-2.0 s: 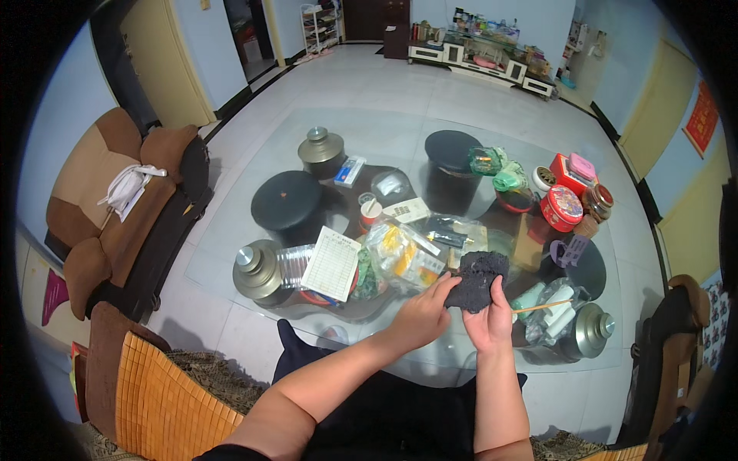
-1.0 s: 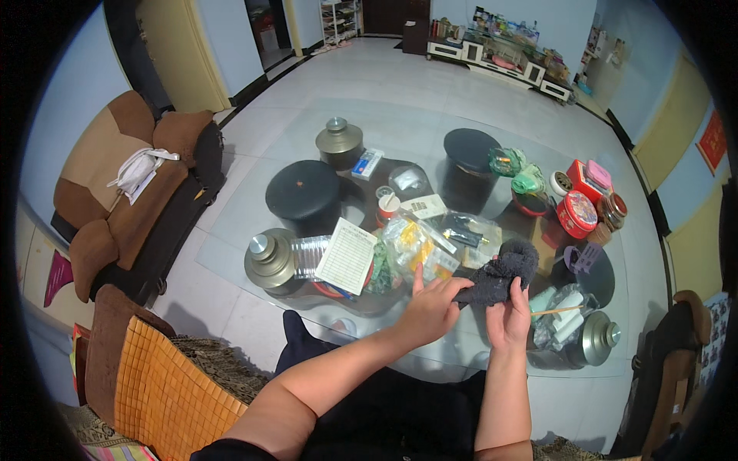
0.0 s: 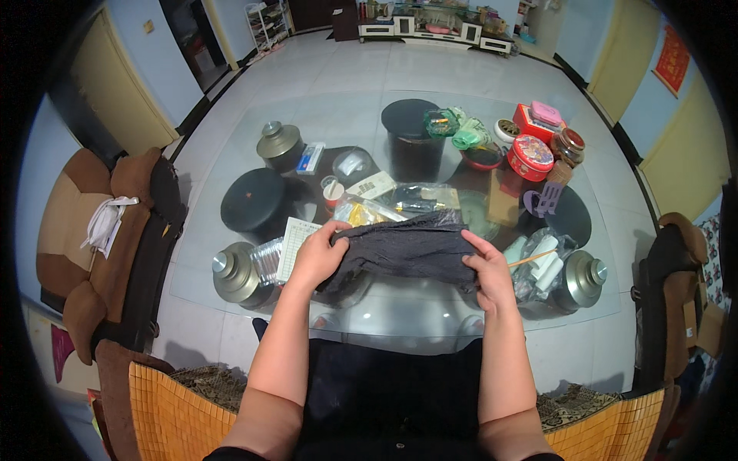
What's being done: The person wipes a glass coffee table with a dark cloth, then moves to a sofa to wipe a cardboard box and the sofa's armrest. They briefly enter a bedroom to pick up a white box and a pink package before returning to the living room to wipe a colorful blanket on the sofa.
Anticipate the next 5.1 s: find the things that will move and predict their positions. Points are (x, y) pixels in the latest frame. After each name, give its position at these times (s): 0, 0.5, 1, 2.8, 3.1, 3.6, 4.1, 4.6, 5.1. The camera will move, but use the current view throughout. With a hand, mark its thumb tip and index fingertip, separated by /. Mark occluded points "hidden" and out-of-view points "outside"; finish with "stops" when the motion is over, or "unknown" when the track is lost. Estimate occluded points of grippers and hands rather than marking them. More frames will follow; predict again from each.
dark gray cloth: (404, 250) (395, 265) (389, 269) (368, 304) (373, 279) (375, 264) (379, 197) (374, 151) (359, 201)
left hand: (346, 241)/(348, 231) (355, 257)/(357, 241) (340, 258)/(338, 249) (293, 318)/(294, 313) (292, 253)/(291, 240) (337, 298)/(332, 268) (350, 224)/(341, 199) (352, 165)/(342, 149) (328, 227)/(318, 205)
right hand: (464, 260)/(463, 234) (443, 254)/(443, 232) (444, 261)/(445, 236) (458, 323)/(461, 317) (458, 259)/(465, 243) (369, 292)/(378, 259) unknown

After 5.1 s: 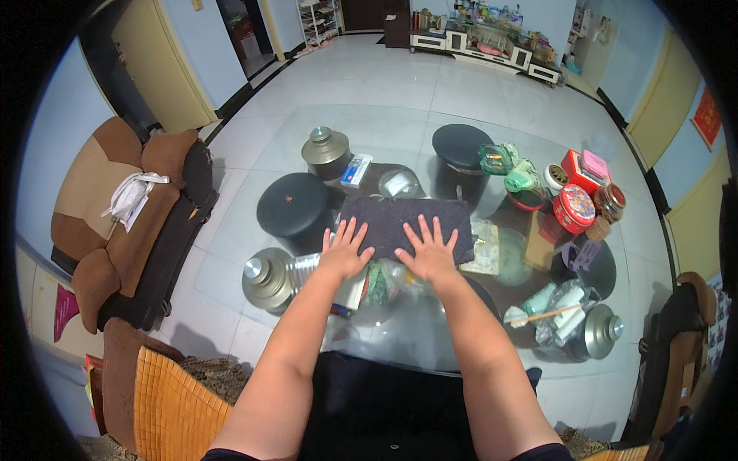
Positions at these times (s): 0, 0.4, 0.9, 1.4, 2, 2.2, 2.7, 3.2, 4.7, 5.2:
dark gray cloth: (406, 228) (383, 303) (379, 297) (370, 206) (456, 197) (488, 217) (384, 271) (417, 318) (403, 287) (454, 326)
thin wooden stick: (545, 315) (545, 315) (545, 315) (545, 315) (545, 315) (545, 315) (545, 315) (545, 315) (577, 305) (514, 291)
left hand: (372, 250)/(363, 225) (346, 330)/(336, 299) (365, 316)/(352, 287) (362, 218)/(353, 199) (445, 202)/(436, 182) (471, 230)/(467, 207) (362, 291)/(353, 262) (409, 336)/(402, 304) (412, 311)/(411, 288) (460, 361)/(468, 337)
right hand: (398, 251)/(408, 225) (374, 337)/(385, 304) unknown

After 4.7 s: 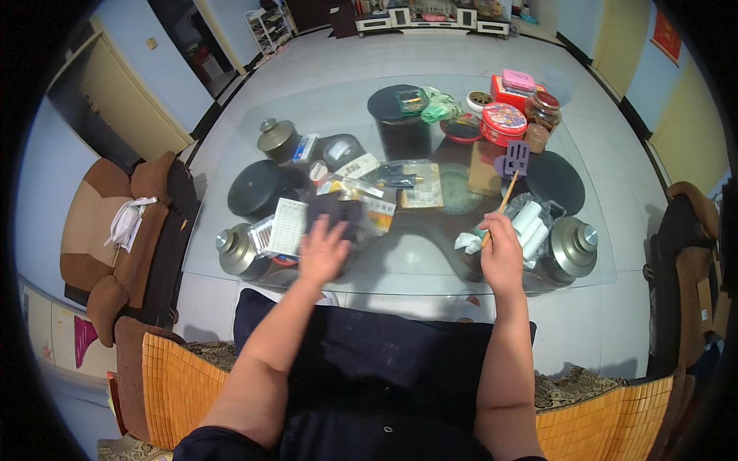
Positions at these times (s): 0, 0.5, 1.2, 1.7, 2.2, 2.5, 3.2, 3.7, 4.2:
dark gray cloth: (334, 225) (385, 251) (372, 250) (251, 259) (315, 217) (257, 183) (265, 249) (194, 172) (173, 178)
thin wooden stick: (504, 203) (423, 200) (397, 210) (408, 204) (412, 214) stops
left hand: (347, 246)/(343, 225) (400, 287)/(403, 261) (394, 286)/(393, 257) (269, 274)/(261, 257) (335, 242)/(332, 220) (275, 188)/(269, 178) (240, 253)/(248, 258) (170, 167)/(191, 172) (154, 184)/(164, 184)
right hand: (493, 238)/(486, 227) (424, 230)/(415, 223) (401, 233)/(395, 226) (416, 247)/(415, 230) (371, 242)/(372, 216) (339, 232)/(341, 204) (299, 242)/(321, 228) (208, 155)/(219, 161) (182, 157)/(203, 154)

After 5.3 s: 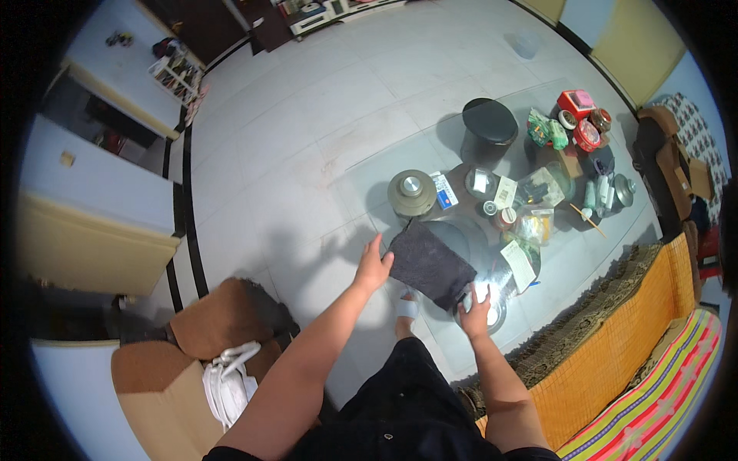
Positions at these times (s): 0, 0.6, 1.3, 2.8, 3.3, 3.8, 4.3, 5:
dark gray cloth: (429, 266) (426, 255) (413, 199) (478, 151) (501, 136) (505, 130) stops
green glass ashtray: (539, 130) (539, 130) (539, 130) (539, 130) (539, 130) (535, 138) (535, 197) (550, 174)
green plastic bag roll: (556, 134) (556, 134) (556, 134) (556, 134) (556, 134) (556, 134) (556, 134) (554, 159)
left hand: (389, 256)/(381, 237) (393, 258)/(404, 243) (380, 201)/(394, 185) (452, 143)/(469, 138) (481, 127)/(499, 124) (492, 120)/(510, 120) (491, 121)/(506, 122) (497, 123)/(510, 122)
right hand: (458, 307)/(471, 282) (406, 278)/(426, 256) (394, 214)/(418, 203) (455, 159)/(481, 152) (480, 134)/(501, 136) (531, 149)/(538, 165) (530, 200)/(530, 218) (545, 163)/(554, 160)

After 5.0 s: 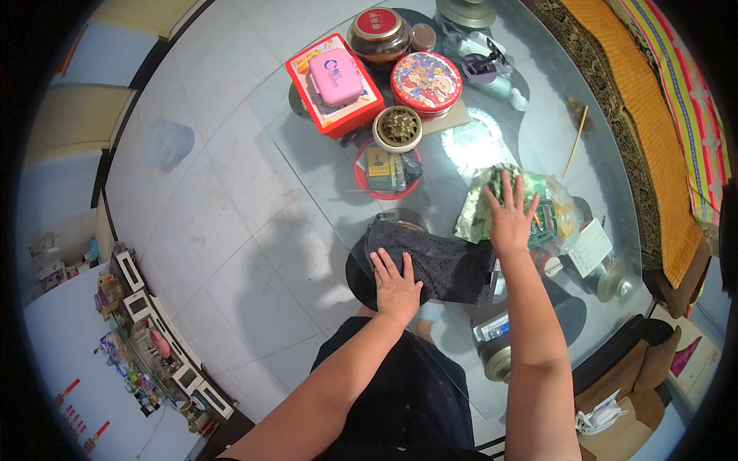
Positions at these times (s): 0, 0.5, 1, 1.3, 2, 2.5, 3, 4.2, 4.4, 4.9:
dark gray cloth: (430, 262) (418, 210) (371, 182) (395, 250) (476, 375) (476, 442) outside (190, 450) (164, 432) (88, 285)
left hand: (419, 282)/(405, 253) (379, 216)/(382, 183) (332, 190)/(331, 162) (361, 261)/(371, 235) (446, 399)/(470, 378) (440, 440)/(484, 417) (396, 449)/(451, 447) (170, 455)/(172, 449) (152, 443)/(148, 427) (84, 319)/(98, 296)
right hand: (501, 213)/(486, 184) (407, 285)/(409, 256) (381, 233)/(388, 199) (405, 301)/(411, 272) (487, 344)/(458, 343) (504, 456)/(506, 422) outside (152, 426)/(157, 410) (128, 401)/(137, 390) (57, 219)/(81, 204)

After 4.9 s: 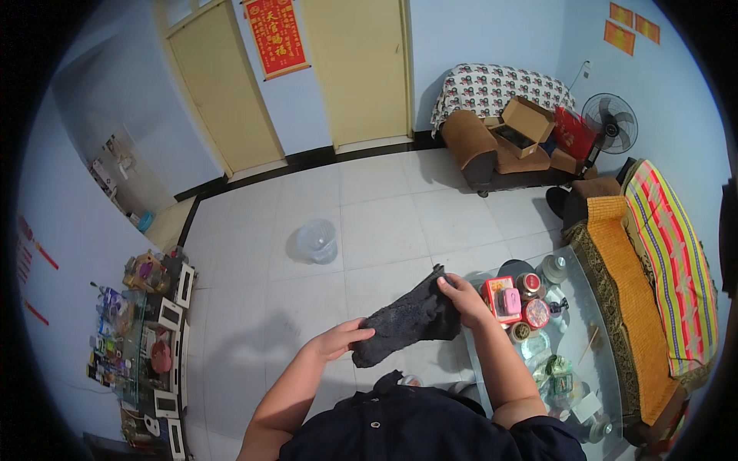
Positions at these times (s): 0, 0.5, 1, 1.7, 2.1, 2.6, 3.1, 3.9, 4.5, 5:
dark gray cloth: (408, 319) (418, 210) (449, 169) (510, 132) (523, 120) (518, 114) (527, 114) (513, 131) (511, 134) (497, 133)
cardboard box: (522, 127) (522, 127) (522, 127) (522, 127) (522, 127) (522, 127) (521, 131) (512, 139) (512, 131) (512, 125)
left hand: (374, 331)/(384, 327) (391, 197)/(399, 203) (450, 159)/(453, 165) (506, 130)/(514, 135) (524, 115)/(528, 119) (514, 108)/(515, 110) (518, 107)/(522, 110) (503, 124)/(507, 127) (501, 129)/(504, 132) (499, 132)/(494, 133)
right hand: (440, 277)/(435, 280) (439, 196)/(442, 193) (459, 156)/(466, 151) (509, 128)/(511, 120) (522, 120)/(526, 116) (542, 124)/(546, 122) (547, 126)/(550, 127) (528, 148)/(529, 163) (533, 146)/(532, 152) (534, 158)/(534, 159)

